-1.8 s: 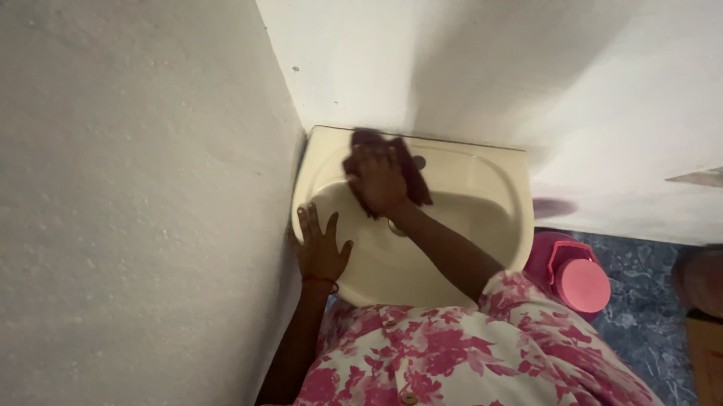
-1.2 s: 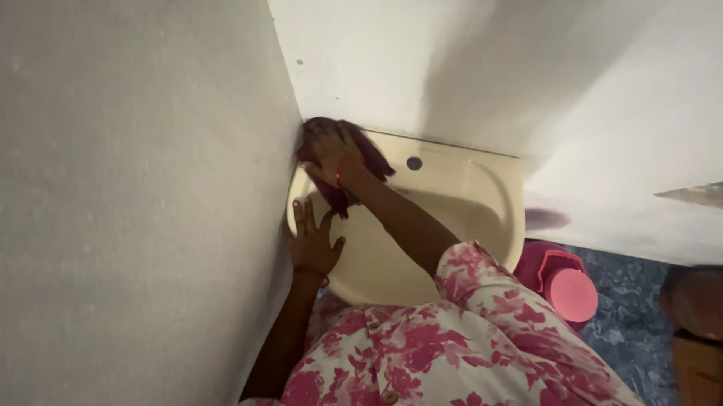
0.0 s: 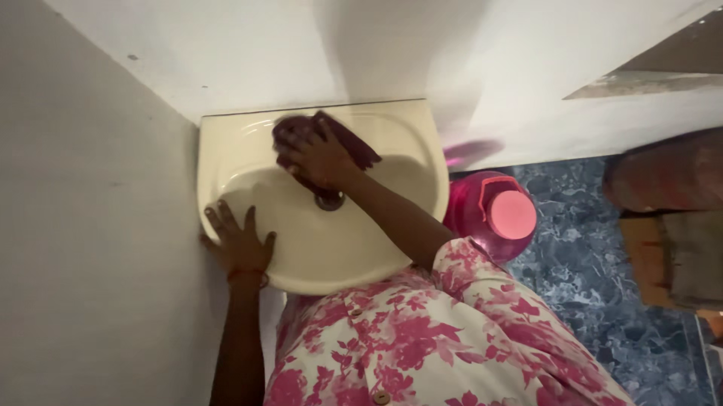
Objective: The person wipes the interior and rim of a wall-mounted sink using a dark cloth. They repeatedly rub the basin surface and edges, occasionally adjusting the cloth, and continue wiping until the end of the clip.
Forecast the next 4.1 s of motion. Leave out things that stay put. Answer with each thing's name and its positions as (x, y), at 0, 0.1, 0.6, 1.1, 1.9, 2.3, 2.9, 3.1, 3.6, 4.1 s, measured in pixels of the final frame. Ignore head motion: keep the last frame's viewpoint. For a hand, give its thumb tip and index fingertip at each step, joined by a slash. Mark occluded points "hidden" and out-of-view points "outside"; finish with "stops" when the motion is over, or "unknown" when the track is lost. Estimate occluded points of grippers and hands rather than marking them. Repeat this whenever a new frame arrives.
dark maroon cloth: (323, 149) (354, 145) (418, 195) (397, 286) (312, 291) (238, 263) (247, 270) (287, 288) (362, 298) (400, 238)
left hand: (272, 234)/(249, 206) (273, 234)/(249, 208) (266, 255)/(243, 240) (395, 320)/(388, 306) (306, 297)/(296, 303) (235, 259)/(224, 261) (250, 269)/(216, 282) (282, 293)/(264, 301) (362, 306)/(378, 295) (310, 306)/(288, 316)
right hand: (290, 167)/(278, 146) (322, 161)/(316, 144) (413, 172)/(430, 150) (418, 259)/(383, 278) (384, 290)/(377, 276) (378, 273)/(378, 264) (373, 274)/(371, 265) (369, 278)/(366, 260) (388, 308)/(369, 288) (400, 245)/(399, 237)

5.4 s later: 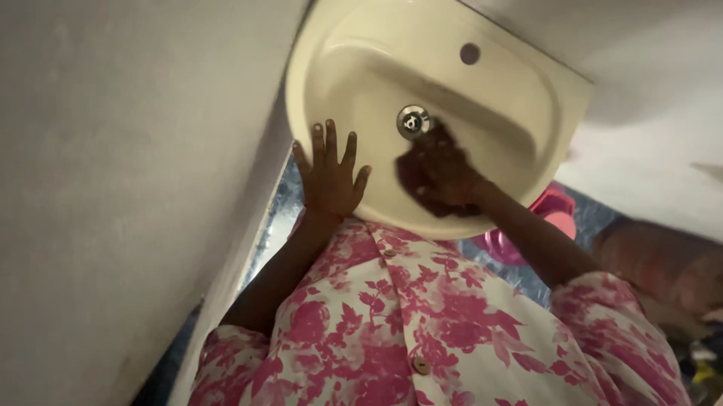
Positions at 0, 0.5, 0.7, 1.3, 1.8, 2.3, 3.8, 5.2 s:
dark maroon cloth: (432, 175) (341, 103) (402, 126) (365, 23) (353, 50) (333, 66) (432, 77) (535, 154)
left hand: (368, 168)/(352, 132) (363, 169)/(343, 133) (356, 169)/(343, 132) (356, 147)/(343, 105) (366, 144)/(329, 97) (358, 148)/(326, 100) (357, 155)/(345, 121) (359, 190)/(343, 161)
right hand: (419, 191)/(416, 155) (342, 128)/(333, 86) (391, 132)/(382, 114) (362, 27)/(361, 5) (321, 69)/(318, 34) (322, 76)/(322, 56) (398, 90)/(406, 56) (528, 134)/(546, 125)

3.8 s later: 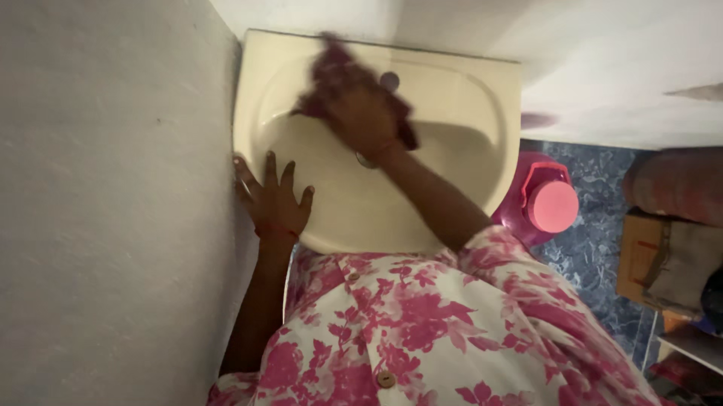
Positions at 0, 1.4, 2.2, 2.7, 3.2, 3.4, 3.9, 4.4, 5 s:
dark maroon cloth: (352, 92) (499, 117) (398, 270) (260, 228) (344, 260) (369, 242) (342, 212) (367, 199) (276, 159)
left hand: (309, 189)/(288, 162) (326, 218)/(301, 197) (385, 276)/(393, 261) (245, 229)/(247, 217) (368, 246)/(357, 217) (323, 241)/(321, 218) (297, 210)/(261, 191) (309, 217)/(293, 197) (312, 206)/(281, 176)
right hand: (325, 117)/(320, 83) (482, 101)/(501, 84) (424, 262)/(397, 268) (396, 287)/(381, 274) (362, 279)/(347, 241) (376, 243)/(364, 224) (342, 230)/(318, 205) (377, 223)/(354, 208) (278, 197)/(258, 172)

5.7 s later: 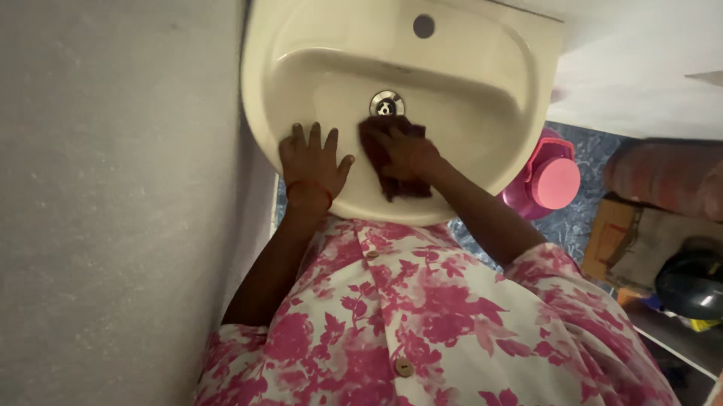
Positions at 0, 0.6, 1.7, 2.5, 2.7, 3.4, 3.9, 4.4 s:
dark maroon cloth: (395, 153) (416, 127) (402, 191) (413, 175) (350, 156) (393, 192) (439, 130) (357, 144)
left hand: (349, 159)/(331, 130) (350, 161)/(334, 130) (349, 156)/(325, 120) (344, 172)/(300, 117) (355, 153)/(323, 121) (356, 145)/(326, 119) stops
right hand: (389, 169)/(385, 127) (393, 132)/(381, 102) (386, 208)/(371, 184) (414, 199)/(391, 176) (343, 185)/(316, 149) (397, 214)/(365, 193) (444, 172)/(415, 128) (355, 177)/(332, 152)

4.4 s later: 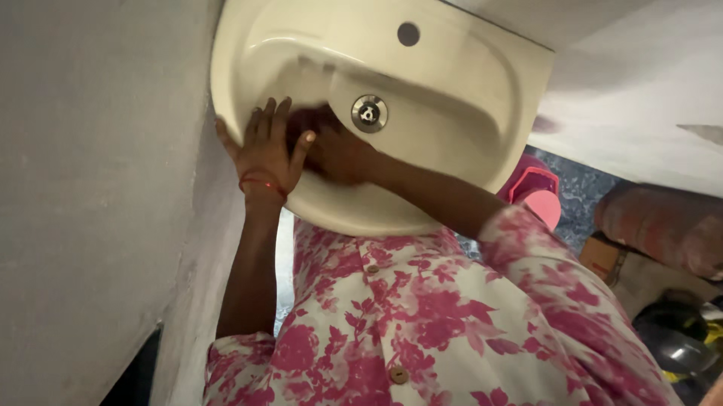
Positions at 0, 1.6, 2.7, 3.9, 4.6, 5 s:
dark maroon cloth: (319, 135) hidden (309, 34) (319, 29) (479, 81) (328, 10)
left hand: (309, 133)/(283, 101) (264, 165)/(219, 142) (271, 76)/(230, 15) (288, 64)/(254, 10) (307, 56)/(285, 6) (306, 44)/outside

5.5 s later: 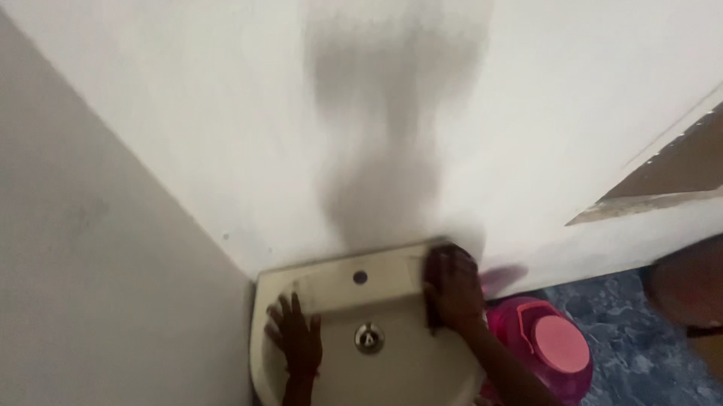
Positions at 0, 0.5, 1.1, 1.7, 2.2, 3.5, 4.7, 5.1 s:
dark maroon cloth: (450, 280) (320, 300) (460, 285) (453, 285) (512, 359) (507, 395) outside outside
left hand: (320, 312)/(295, 294) (311, 318)/(286, 302) (329, 316)/(314, 293) (345, 323)/(323, 300) (346, 326)/(321, 297) (350, 352)/(327, 317) outside outside
right hand: (424, 288)/(439, 258) (319, 309)/(320, 277) (454, 294)/(468, 270) (431, 297)/(433, 270) (498, 349)/(509, 322) (487, 399)/(502, 369) outside outside

